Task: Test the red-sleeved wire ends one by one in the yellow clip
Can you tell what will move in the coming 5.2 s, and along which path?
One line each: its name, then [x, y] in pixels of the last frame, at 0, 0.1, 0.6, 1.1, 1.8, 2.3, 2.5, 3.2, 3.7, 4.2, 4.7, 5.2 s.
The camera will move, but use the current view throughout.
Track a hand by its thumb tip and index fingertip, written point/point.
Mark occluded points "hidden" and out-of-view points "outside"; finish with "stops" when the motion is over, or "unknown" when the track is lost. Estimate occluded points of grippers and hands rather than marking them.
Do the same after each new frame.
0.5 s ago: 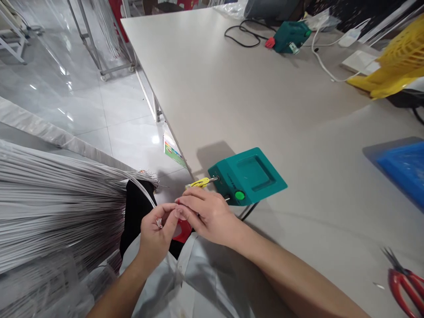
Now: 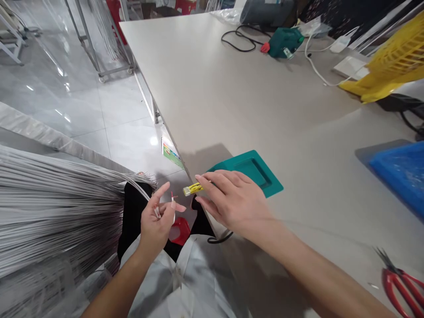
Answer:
white wires with red-sleeved ends: [156, 210] [158, 208] [166, 210] [168, 211] [147, 217] [149, 225] [146, 223] [146, 209] [156, 206] [150, 206] [146, 215] [151, 219]
left hand: [175, 200]/[169, 185] [177, 199]/[172, 184] [186, 200]/[180, 185] [188, 199]/[183, 186] [169, 207]/[171, 208] [174, 218]/[178, 224] [173, 219]/[175, 214] [160, 211]/[161, 196] [158, 200]/[162, 194] unknown
right hand: [201, 195]/[197, 181] [206, 189]/[198, 179] [208, 182]/[205, 190] [200, 192]/[194, 177] [186, 211]/[177, 201] [174, 217]/[170, 221] [174, 226]/[171, 228] [160, 227]/[159, 224] [165, 211]/[165, 218] [166, 213]/[164, 220] [180, 205]/[171, 203] [180, 205]/[179, 212]

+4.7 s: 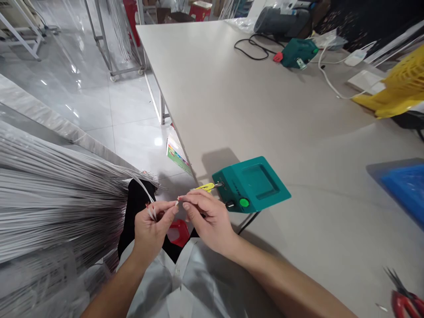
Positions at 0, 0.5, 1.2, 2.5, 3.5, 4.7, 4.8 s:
white wires with red-sleeved ends: [154, 211] [158, 215] [156, 213] [153, 217] [163, 203] [169, 208] [166, 208]
left hand: [177, 208]/[177, 205] [177, 209]/[181, 214] [177, 213]/[179, 223] [174, 211]/[177, 211] [186, 199]/[182, 183] [191, 201]/[186, 186] [188, 201]/[182, 185]
right hand: [187, 204]/[179, 201] [188, 204]/[186, 210] [182, 216]/[181, 216] [189, 210]/[183, 204] [213, 186]/[205, 178] [205, 201]/[198, 170] [204, 202]/[199, 170]

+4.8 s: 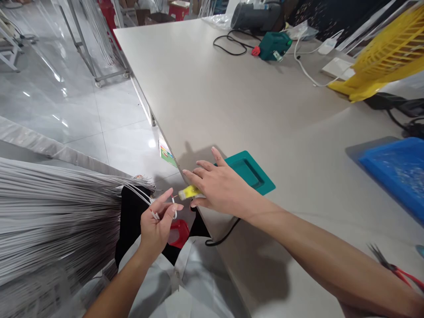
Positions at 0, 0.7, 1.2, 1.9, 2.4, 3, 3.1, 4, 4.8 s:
white wires with red-sleeved ends: [156, 215] [141, 220] [145, 222] [169, 214] [154, 215] [150, 221] [151, 221] [147, 224] [150, 224]
left hand: [176, 204]/[171, 189] [168, 216]/[171, 222] [169, 219]/[172, 220] [176, 220]/[184, 211] [171, 211]/[171, 209] [172, 212]/[171, 214] [173, 212]/[173, 212] [170, 219]/[175, 219] [172, 216]/[174, 217]
right hand: [193, 203]/[185, 172] [171, 220]/[164, 220] [188, 203]/[183, 197] [174, 211]/[172, 220] [173, 213]/[165, 218] [173, 210]/[169, 214] [176, 208]/[170, 212] [177, 219]/[169, 220] [174, 210]/[170, 215]

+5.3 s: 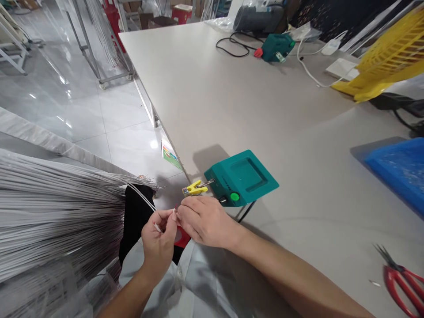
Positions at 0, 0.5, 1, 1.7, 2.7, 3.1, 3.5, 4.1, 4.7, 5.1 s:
white wires with red-sleeved ends: [158, 225] [158, 224] [154, 228] [151, 224] [159, 226] [155, 221] [159, 227] [156, 225] [159, 214] [162, 208]
left hand: [174, 211]/[174, 215] [177, 212]/[178, 215] [173, 213]/[175, 218] [171, 211]/[171, 215] [178, 214]/[179, 217] [172, 211]/[172, 212] [178, 216]/[179, 217] [178, 215]/[178, 216] [181, 206]/[177, 193] [184, 199]/[179, 187]
right hand: [182, 217]/[182, 221] [181, 211]/[175, 209] [183, 211]/[182, 218] [185, 207]/[181, 216] [182, 207]/[179, 212] [188, 208]/[185, 212] [182, 213]/[177, 214] [182, 213]/[180, 210] [202, 191]/[197, 183] [204, 189]/[205, 185]

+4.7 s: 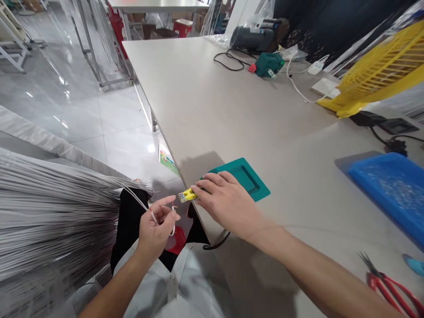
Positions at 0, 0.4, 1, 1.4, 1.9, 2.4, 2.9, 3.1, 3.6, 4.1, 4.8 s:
white wires with red-sleeved ends: [154, 218] [158, 213] [163, 211] [160, 214] [149, 219] [158, 224] [159, 218] [160, 216] [161, 212] [160, 212] [144, 223]
left hand: [177, 211]/[173, 197] [180, 204]/[175, 192] [184, 206]/[179, 191] [183, 207]/[178, 193] [173, 211]/[170, 196] [178, 218]/[180, 206] [181, 210]/[178, 195] [181, 208]/[179, 195] [180, 204]/[178, 191] [182, 206]/[179, 194] [169, 215]/[171, 216]
right hand: [197, 196]/[193, 188] [199, 195]/[201, 191] [198, 196]/[199, 188] [196, 202]/[193, 180] [186, 209]/[187, 186] [186, 205]/[192, 208] [197, 197]/[191, 189] [198, 194]/[191, 192] [197, 194]/[200, 195] [198, 201]/[191, 183] [178, 215]/[168, 206]

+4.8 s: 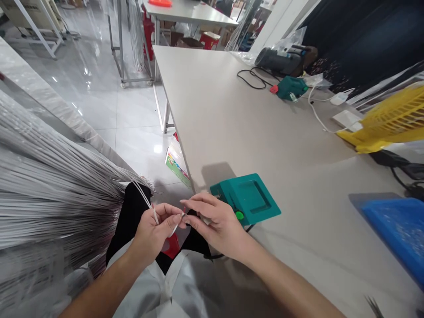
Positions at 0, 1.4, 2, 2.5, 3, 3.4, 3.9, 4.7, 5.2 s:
white wires with red-sleeved ends: [156, 216] [161, 223] [163, 226] [162, 224] [161, 224] [163, 222] [162, 225] stops
left hand: [180, 214]/[180, 216] [180, 213]/[184, 204] [179, 218]/[182, 213] [181, 214]/[184, 221] [181, 218]/[181, 231] [182, 216]/[181, 228] [181, 217]/[183, 217] stops
right hand: [190, 215]/[181, 205] [186, 211]/[181, 218] [190, 209]/[185, 205] [189, 207]/[186, 216] [191, 221]/[184, 225] [183, 216]/[182, 218] [187, 212]/[182, 212] [188, 211]/[183, 218] [190, 214]/[185, 219]

